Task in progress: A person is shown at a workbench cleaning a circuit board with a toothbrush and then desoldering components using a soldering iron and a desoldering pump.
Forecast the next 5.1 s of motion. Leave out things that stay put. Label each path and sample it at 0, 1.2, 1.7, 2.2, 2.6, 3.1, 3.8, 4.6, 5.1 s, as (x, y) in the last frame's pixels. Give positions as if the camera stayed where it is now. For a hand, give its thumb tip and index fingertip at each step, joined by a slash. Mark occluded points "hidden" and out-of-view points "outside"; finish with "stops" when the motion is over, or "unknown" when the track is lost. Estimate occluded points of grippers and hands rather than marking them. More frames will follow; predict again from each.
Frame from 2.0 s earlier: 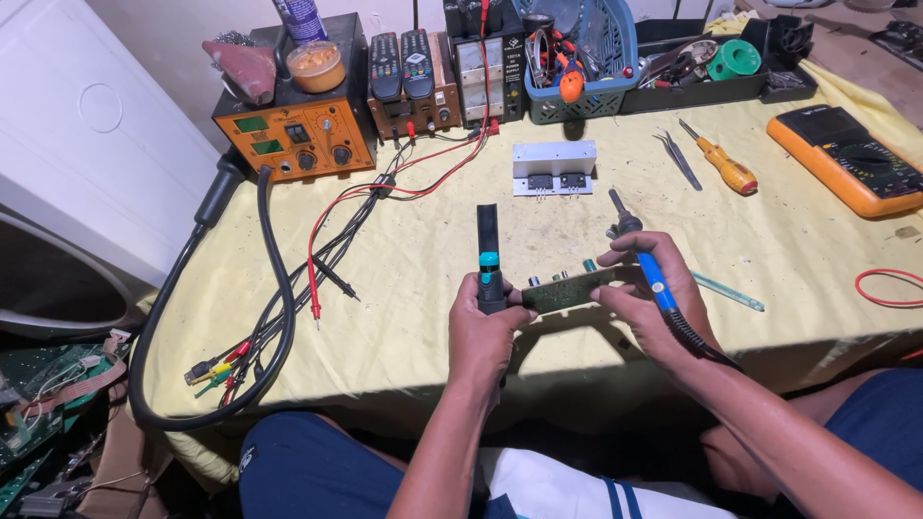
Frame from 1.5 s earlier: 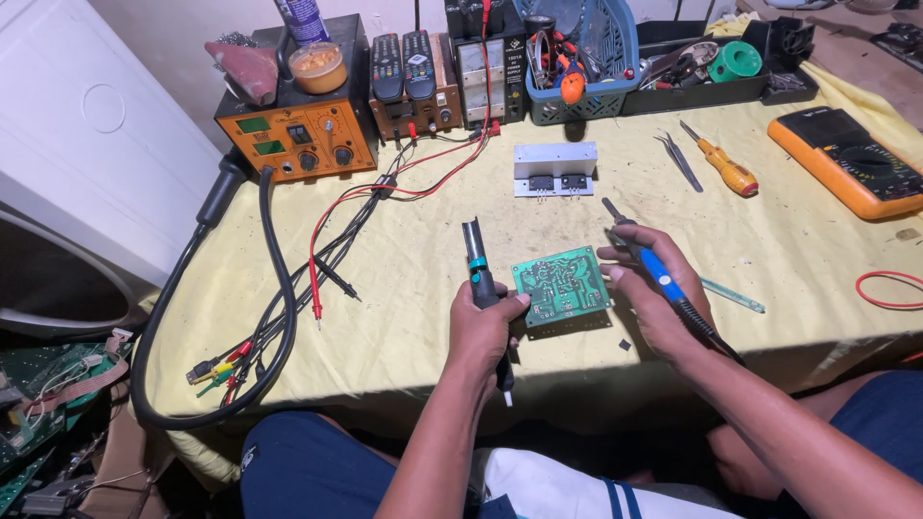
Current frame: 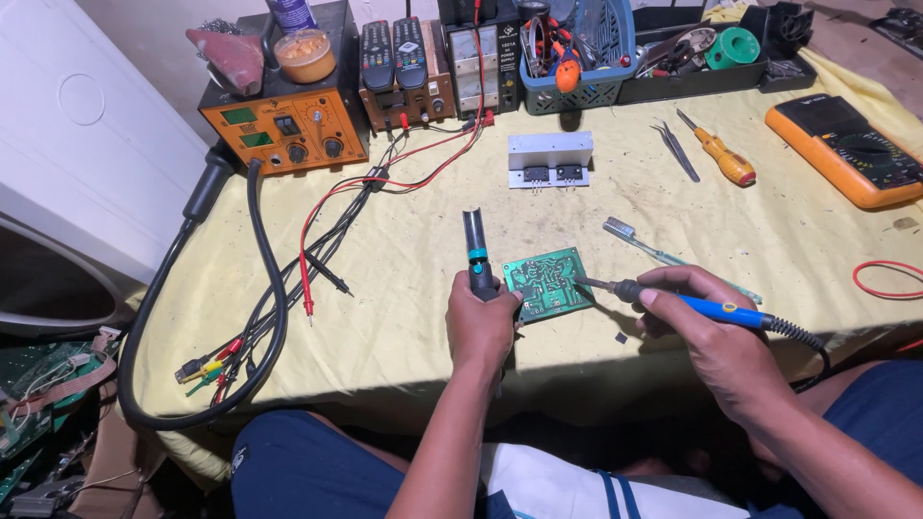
blue soldering iron: (684, 303) (669, 320) (650, 329) (637, 335) (658, 326) (654, 330) (649, 329) (643, 321) (650, 318)
right hand: (644, 292)/(636, 286) (629, 306)/(617, 298) (615, 311)/(610, 309) (605, 321)/(598, 317) (625, 311)/(615, 303) (620, 316)/(611, 304) (618, 318)/(610, 305) (610, 305)/(599, 309) (605, 306)/(601, 298)

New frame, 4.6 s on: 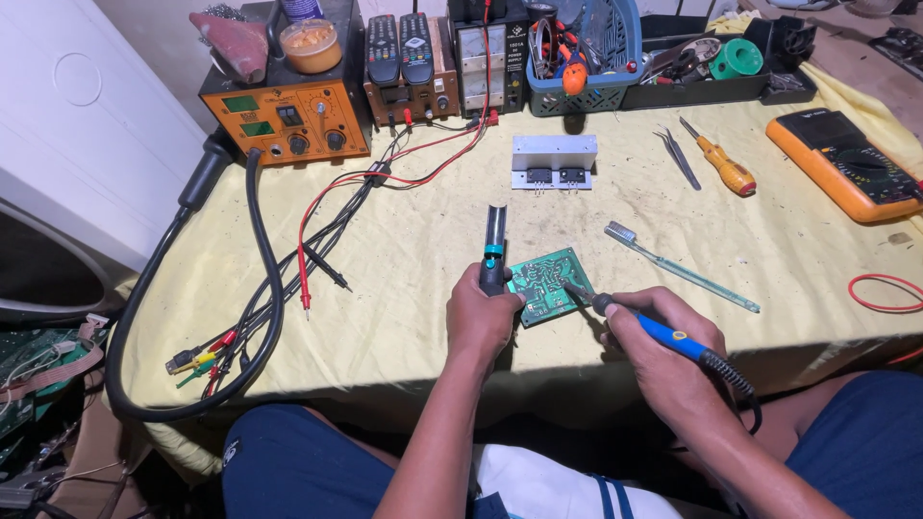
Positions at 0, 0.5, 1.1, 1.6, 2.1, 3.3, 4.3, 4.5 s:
blue soldering iron: (648, 324) (654, 322) (668, 328) (665, 325) (649, 340) (646, 340) (656, 331) (654, 331)
right hand: (615, 307)/(604, 312) (609, 309)/(605, 301) (634, 314)/(621, 307) (622, 318)/(615, 305) (611, 335)/(606, 319) (612, 331)/(604, 317) (617, 317)/(610, 310) (615, 319)/(610, 312)

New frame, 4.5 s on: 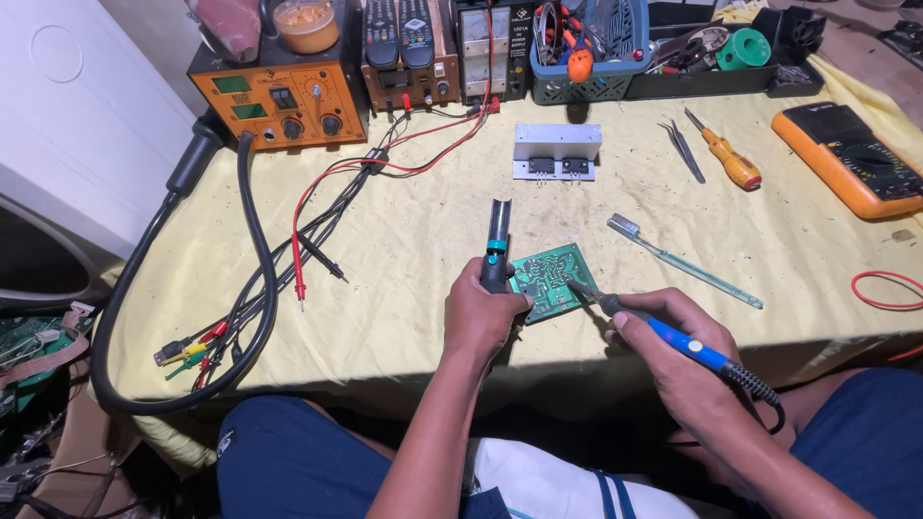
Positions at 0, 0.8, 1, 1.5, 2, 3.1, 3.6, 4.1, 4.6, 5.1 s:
black and teal desoldering pump: (495, 280) (494, 279) (494, 275) (465, 205) (486, 189) (511, 197) (543, 196) (502, 267) (498, 260) (498, 241)
blue soldering iron: (659, 327) (661, 311) (664, 313) (662, 307) (668, 303) (669, 301) (676, 299) (725, 314) (716, 323) (671, 304)
left hand: (531, 298)/(511, 278) (527, 302)/(512, 277) (520, 298)/(507, 272) (469, 180)/(472, 191) (480, 162)/(487, 181) (506, 174)/(501, 175) (547, 166)/(544, 164) (439, 173)/(514, 239) (473, 213)/(500, 224) (501, 215)/(494, 216)
right hand: (620, 315)/(614, 307) (616, 296)/(611, 295) (613, 298)/(609, 286) (613, 295)/(605, 282) (621, 293)/(613, 278) (624, 293)/(617, 282) (632, 287)/(621, 278) (683, 300)/(674, 291) (670, 305)/(661, 299) (627, 289)/(620, 290)

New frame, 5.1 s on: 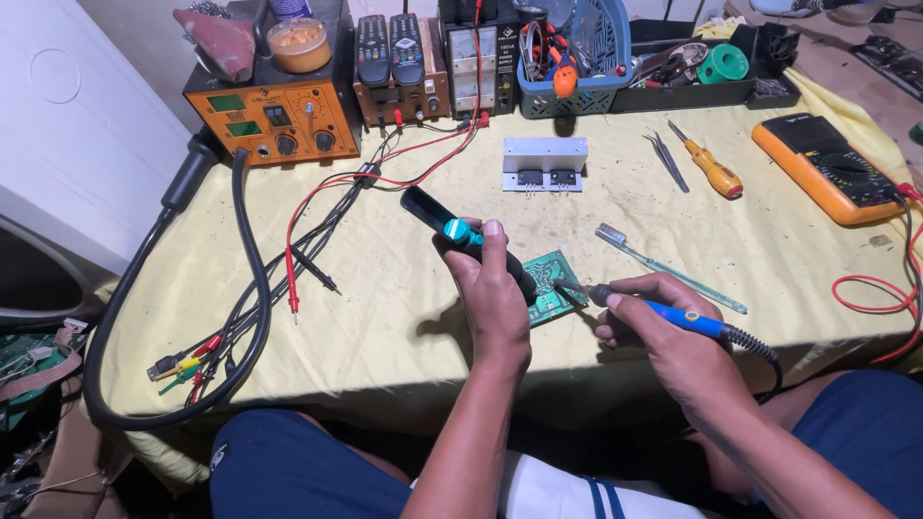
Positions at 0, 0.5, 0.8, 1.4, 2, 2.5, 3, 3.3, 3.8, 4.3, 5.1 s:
black and teal desoldering pump: (486, 251) (487, 247) (487, 247) (483, 248) (485, 248) (481, 249) (481, 213) (485, 209) (497, 205) (505, 200) (484, 194)
blue soldering iron: (653, 310) (650, 314) (647, 326) (641, 333) (628, 314) (643, 318) (642, 310) (644, 301) (645, 301) (644, 299) (722, 308)
left hand: (488, 226)/(483, 227) (507, 238)/(487, 225) (507, 238)/(488, 226) (506, 240)/(486, 226) (506, 241)/(486, 228) (501, 237)/(482, 225) (478, 186)/(483, 196) (492, 182)/(485, 182) (501, 180)/(497, 178) (510, 174)/(505, 173) (489, 159)/(491, 148)
right hand: (611, 296)/(605, 296) (610, 299)/(601, 300) (612, 306)/(604, 304) (607, 312)/(602, 308) (591, 298)/(584, 300) (602, 300)/(594, 302) (597, 294)/(592, 294) (595, 290)/(590, 282) (595, 291)/(589, 283) (597, 288)/(590, 280) (677, 288)/(669, 285)

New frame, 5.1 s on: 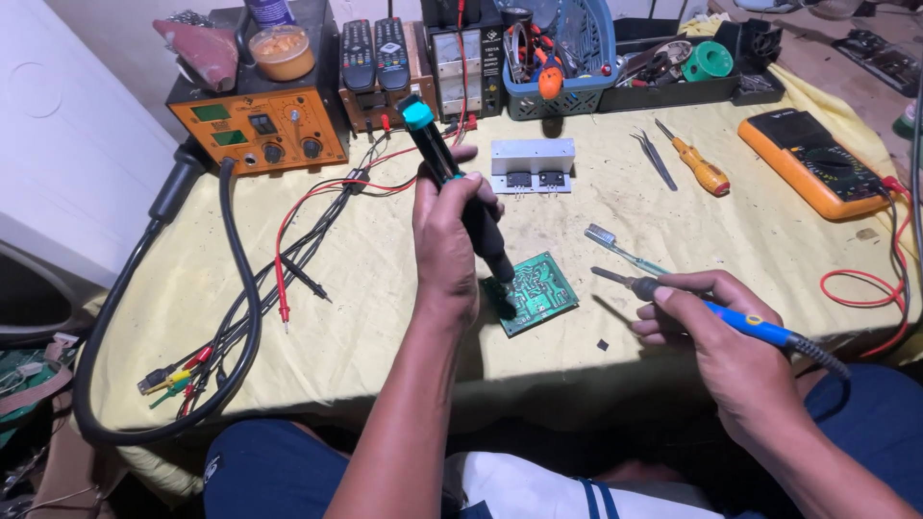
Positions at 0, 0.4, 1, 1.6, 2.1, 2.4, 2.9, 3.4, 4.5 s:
black and teal desoldering pump: (464, 202) (458, 294) (479, 309) (475, 312) (475, 311) (476, 312) (446, 245) (456, 247) (461, 246)
blue soldering iron: (704, 308) (693, 329) (644, 308) (647, 303) (651, 296) (648, 293) (651, 292) (649, 292) (682, 277)
left hand: (467, 168)/(470, 155) (413, 212)/(458, 257) (511, 305)/(484, 294) (510, 311)/(484, 282) (512, 301)/(492, 304) (512, 301)/(494, 304) (437, 207)/(434, 216) (456, 219)/(442, 222) (463, 221)/(456, 206)
right hand: (659, 290)/(652, 287) (654, 311)/(646, 305) (601, 297)/(594, 296) (602, 297)/(598, 290) (609, 294)/(604, 292) (607, 296)/(599, 289) (608, 291)/(601, 289) (599, 298)/(593, 284) (641, 268)/(631, 262)

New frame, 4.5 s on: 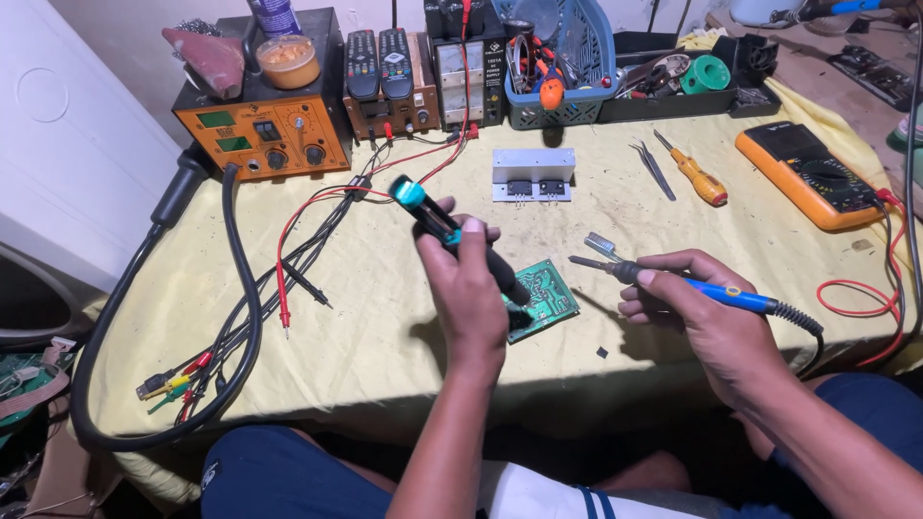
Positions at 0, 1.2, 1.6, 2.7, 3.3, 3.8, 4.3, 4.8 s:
black and teal desoldering pump: (467, 251) (472, 331) (469, 329) (468, 330) (469, 331) (470, 331) (469, 331) (440, 298)
blue soldering iron: (685, 285) (632, 324) (636, 329) (625, 324) (628, 301) (628, 289) (623, 280) (624, 280)
left hand: (470, 226)/(463, 211) (500, 318)/(490, 323) (502, 316)/(494, 317) (500, 319)/(494, 319) (493, 326)/(494, 317) (491, 326)/(495, 318) (490, 327)/(495, 319) (443, 265)/(437, 266)
right hand: (645, 275)/(635, 269) (590, 315)/(586, 316) (592, 320)/(586, 318) (581, 317)/(575, 310) (582, 305)/(577, 297) (587, 305)/(578, 287) (581, 302)/(573, 281) (582, 298)/(575, 281)

